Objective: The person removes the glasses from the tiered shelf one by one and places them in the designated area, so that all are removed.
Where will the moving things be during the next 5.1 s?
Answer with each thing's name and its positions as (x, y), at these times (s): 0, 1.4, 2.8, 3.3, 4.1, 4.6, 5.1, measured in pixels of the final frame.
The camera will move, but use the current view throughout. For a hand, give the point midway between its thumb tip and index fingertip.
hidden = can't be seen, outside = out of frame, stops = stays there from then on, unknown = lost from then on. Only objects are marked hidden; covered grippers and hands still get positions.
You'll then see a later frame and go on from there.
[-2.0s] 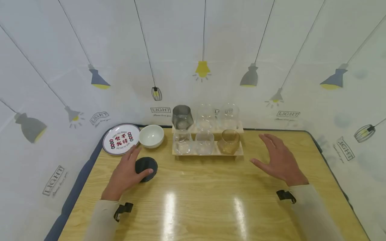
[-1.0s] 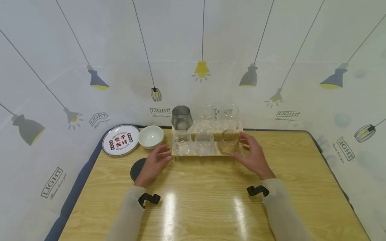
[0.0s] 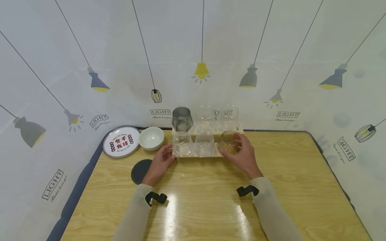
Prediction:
amber glass: (229, 143) (264, 145) (268, 142) (262, 141) stops
right hand: (226, 141) (261, 143) (263, 138) (259, 138) (252, 128) (227, 138) (209, 142)

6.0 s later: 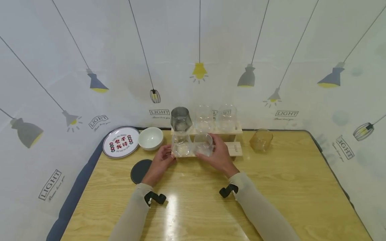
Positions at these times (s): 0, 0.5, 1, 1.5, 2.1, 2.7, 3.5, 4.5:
clear faceted glass: (203, 145) (211, 148) (232, 148) (266, 148) (290, 145) (288, 141) (284, 142) (284, 142)
right hand: (201, 143) (209, 146) (229, 146) (262, 145) (284, 142) (282, 137) (278, 137) (284, 132)

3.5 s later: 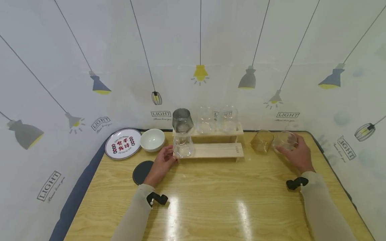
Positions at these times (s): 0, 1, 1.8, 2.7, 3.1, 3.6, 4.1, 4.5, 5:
clear faceted glass: (183, 145) (183, 145) (183, 145) (183, 145) (183, 145) (183, 144) (183, 145) (184, 147) (196, 153)
right hand: (280, 138) (285, 133) (264, 136) (209, 138) (195, 140) (184, 142) (183, 142) (184, 145) (195, 150)

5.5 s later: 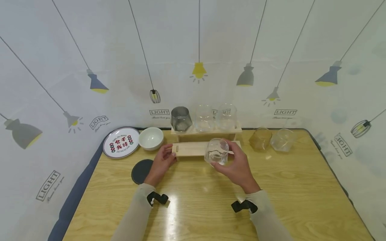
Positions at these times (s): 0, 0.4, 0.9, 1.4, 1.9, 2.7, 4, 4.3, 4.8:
clear faceted glass: (217, 152) (238, 152) (266, 147) (292, 144) (308, 142) (308, 140) (303, 141) stops
right hand: (216, 150) (237, 149) (264, 146) (286, 142) (304, 137) (306, 134) (309, 133) (303, 129) (274, 125)

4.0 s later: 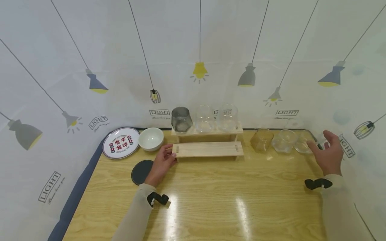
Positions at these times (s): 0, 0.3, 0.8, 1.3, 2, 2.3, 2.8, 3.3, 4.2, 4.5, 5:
clear gold-rimmed glass: (227, 117) (227, 117) (227, 117) (227, 117) (227, 116) (227, 115) (230, 120) (240, 130) (262, 154) (266, 156) (267, 158)
right hand: (311, 134) (306, 130) (276, 126) (243, 122) (226, 115) (225, 115) (227, 119) (238, 128) (259, 151) (263, 152) (265, 154)

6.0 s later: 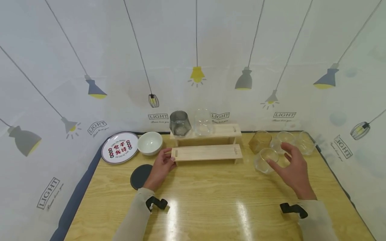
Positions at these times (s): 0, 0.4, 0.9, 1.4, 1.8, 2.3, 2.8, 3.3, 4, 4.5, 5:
clear gold-rimmed glass: (203, 123) (203, 123) (203, 123) (203, 123) (203, 121) (204, 122) (215, 133) (235, 147) (273, 165) (295, 166) (301, 159)
right hand: (271, 150) (260, 143) (233, 132) (213, 123) (203, 121) (203, 122) (214, 132) (232, 145) (267, 163) (288, 161) (296, 153)

